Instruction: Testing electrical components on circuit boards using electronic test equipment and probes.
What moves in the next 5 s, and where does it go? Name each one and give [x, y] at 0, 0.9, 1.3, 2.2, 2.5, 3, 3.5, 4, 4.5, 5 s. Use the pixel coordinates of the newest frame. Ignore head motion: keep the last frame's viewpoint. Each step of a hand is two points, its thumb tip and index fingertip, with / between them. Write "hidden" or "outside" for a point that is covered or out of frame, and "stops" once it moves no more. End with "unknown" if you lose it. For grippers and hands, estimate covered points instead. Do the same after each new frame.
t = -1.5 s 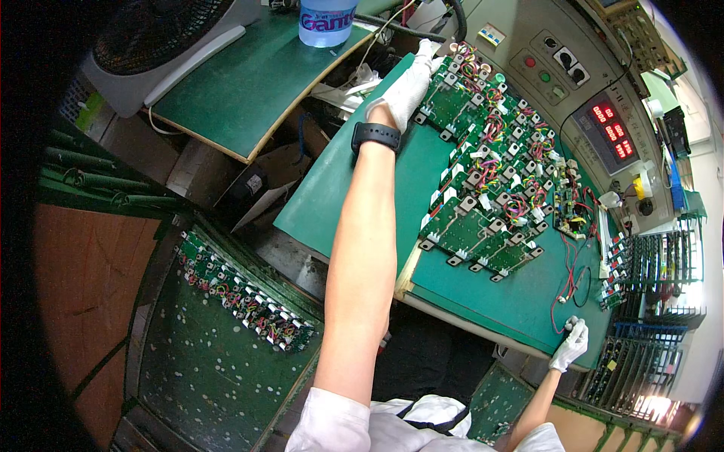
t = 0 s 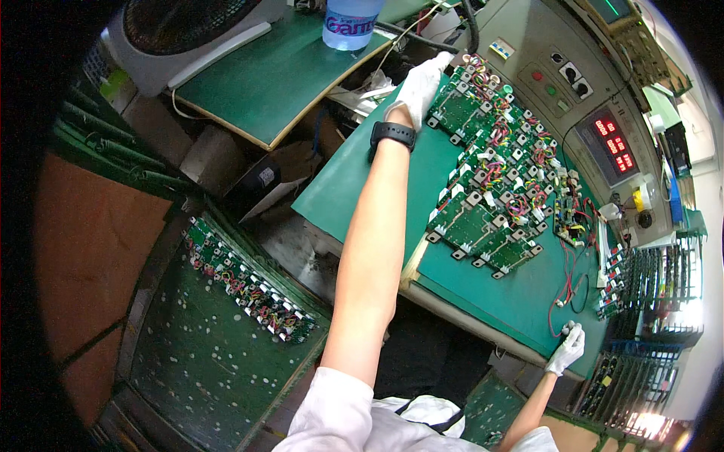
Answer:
left hand: [442, 58]/[446, 59] [438, 72]/[446, 68] [448, 69]/[445, 59] [460, 107]/[436, 72] [460, 106]/[441, 65] [439, 106]/[440, 73] [510, 201]/[510, 190] [464, 211]/[467, 203] [350, 125]/[351, 120] [386, 147]/[384, 112]
right hand: [578, 325]/[570, 324] [571, 326]/[564, 323] [573, 328]/[566, 325] [573, 328]/[566, 324] [574, 327]/[567, 323] [569, 329]/[564, 325] [535, 355]/[535, 356] [418, 450]/[409, 450] [545, 391]/[555, 391] [615, 306]/[627, 330]

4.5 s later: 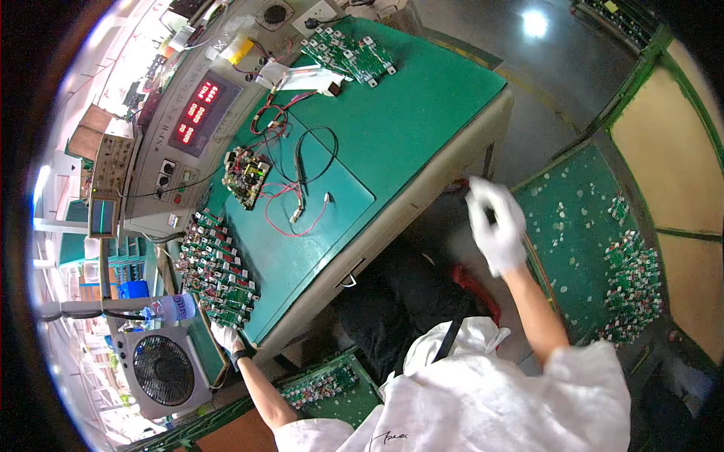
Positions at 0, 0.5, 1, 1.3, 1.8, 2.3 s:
green circuit board with red capacitors and coloured wires: [372, 62] [375, 37] [305, 210] [262, 242] [278, 225] [273, 234]
left hand: [225, 314]/[224, 311] [204, 344]/[195, 339] [263, 221]/[294, 193] [231, 249]/[246, 234] [247, 220]/[253, 224] [256, 227]/[244, 218]
right hand: [469, 199]/[476, 182] [368, 46]/[421, 5] [300, 269]/[284, 162] [293, 272]/[240, 209] [307, 209]/[303, 193] [256, 176]/[261, 172]

